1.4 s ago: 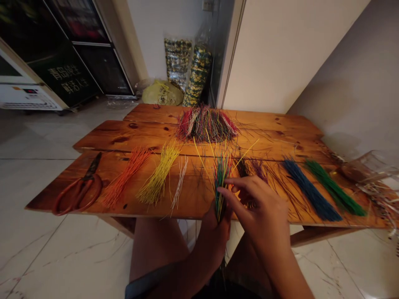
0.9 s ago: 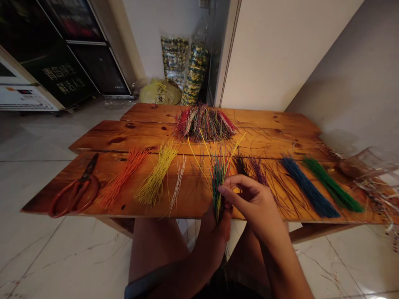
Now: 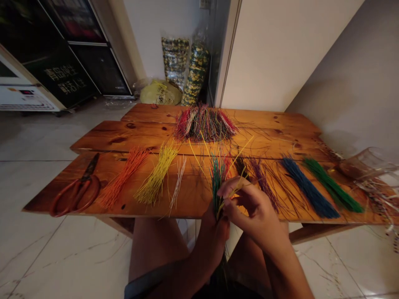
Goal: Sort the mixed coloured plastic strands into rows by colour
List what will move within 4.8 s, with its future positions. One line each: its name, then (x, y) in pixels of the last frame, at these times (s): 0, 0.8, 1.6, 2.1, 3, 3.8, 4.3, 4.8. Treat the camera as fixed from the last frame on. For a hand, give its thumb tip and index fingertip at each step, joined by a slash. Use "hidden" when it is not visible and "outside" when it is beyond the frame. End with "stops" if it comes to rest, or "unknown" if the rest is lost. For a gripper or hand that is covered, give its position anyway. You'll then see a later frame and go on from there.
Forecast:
bundle of mixed, mostly green plastic strands: hidden (220, 198) (219, 199) (217, 196) (218, 200) (217, 200) (210, 202) (201, 205)
small bunch of yellow plastic strands: (234, 189) (245, 183) (249, 186) (242, 186) (245, 184) (293, 128) (171, 157) hidden
right hand: (226, 202)/(226, 203) (228, 193)/(234, 186) (233, 197)/(236, 201) (227, 198)/(228, 197) (227, 195)/(233, 197) (305, 115)/(306, 117) (173, 145)/(174, 148) (181, 155)/(182, 158)

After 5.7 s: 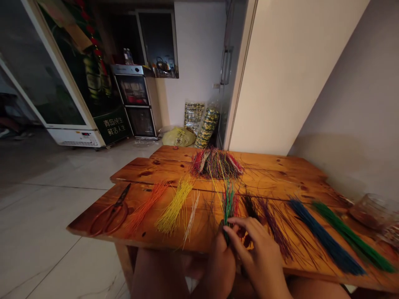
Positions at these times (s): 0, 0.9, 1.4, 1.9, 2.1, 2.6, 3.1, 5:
bundle of mixed, mostly green plastic strands: (228, 216) (249, 209) (242, 208) (233, 211) (231, 209) (235, 213) (232, 212) (236, 210)
thin wisp of yellow plastic strands: hidden hidden (290, 185) (264, 203) (251, 209) (246, 220) (242, 220) hidden
left hand: (241, 229)/(243, 227) (257, 218)/(258, 218) (246, 213)/(242, 208) (243, 206)/(242, 215) (241, 204)/(236, 216) (248, 211)/(246, 218) (244, 208)/(246, 217) (237, 214)/(239, 207)
right hand: (229, 231)/(228, 224) (251, 218)/(250, 219) (296, 184)/(298, 188) (273, 182)/(277, 185) (253, 190)/(255, 191) (241, 194)/(243, 195) (244, 201)/(245, 209) (236, 192)/(238, 182)

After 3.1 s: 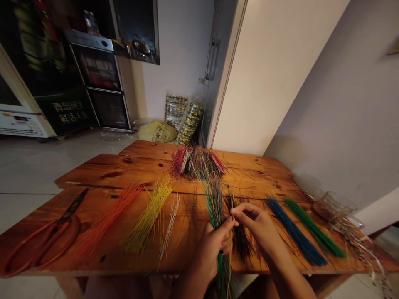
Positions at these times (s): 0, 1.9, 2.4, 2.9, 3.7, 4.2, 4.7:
bundle of mixed, mostly green plastic strands: (219, 223) (221, 216) hidden hidden (232, 224) (233, 224) (238, 230)
left hand: (233, 218)/(233, 226) (223, 222)/(224, 213) unknown
right hand: (233, 211)/(234, 219) (224, 201)/(227, 188) (228, 201)/(230, 194) (228, 199)/(225, 197) (238, 196)/(232, 197) unknown

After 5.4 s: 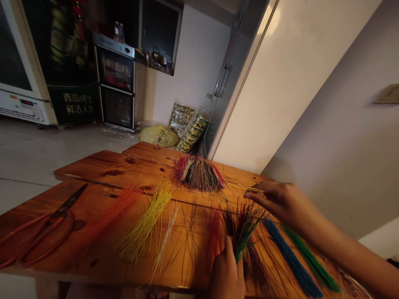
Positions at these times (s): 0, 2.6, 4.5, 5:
bundle of mixed, mostly green plastic strands: (239, 247) (235, 241) hidden (274, 250)
right hand: (247, 196)/(250, 200) (232, 220)/(229, 244) unknown

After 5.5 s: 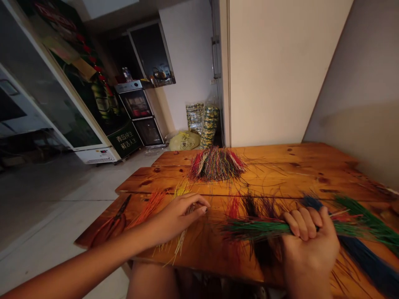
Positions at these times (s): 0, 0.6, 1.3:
bundle of mixed, mostly green plastic strands: (290, 228) (285, 236) (277, 246)
left hand: (206, 207)/(210, 209) (238, 235)/(239, 233) (244, 240)/(243, 242)
right hand: (322, 207)/(323, 228) (318, 215)/(316, 239) (317, 220)/(314, 252)

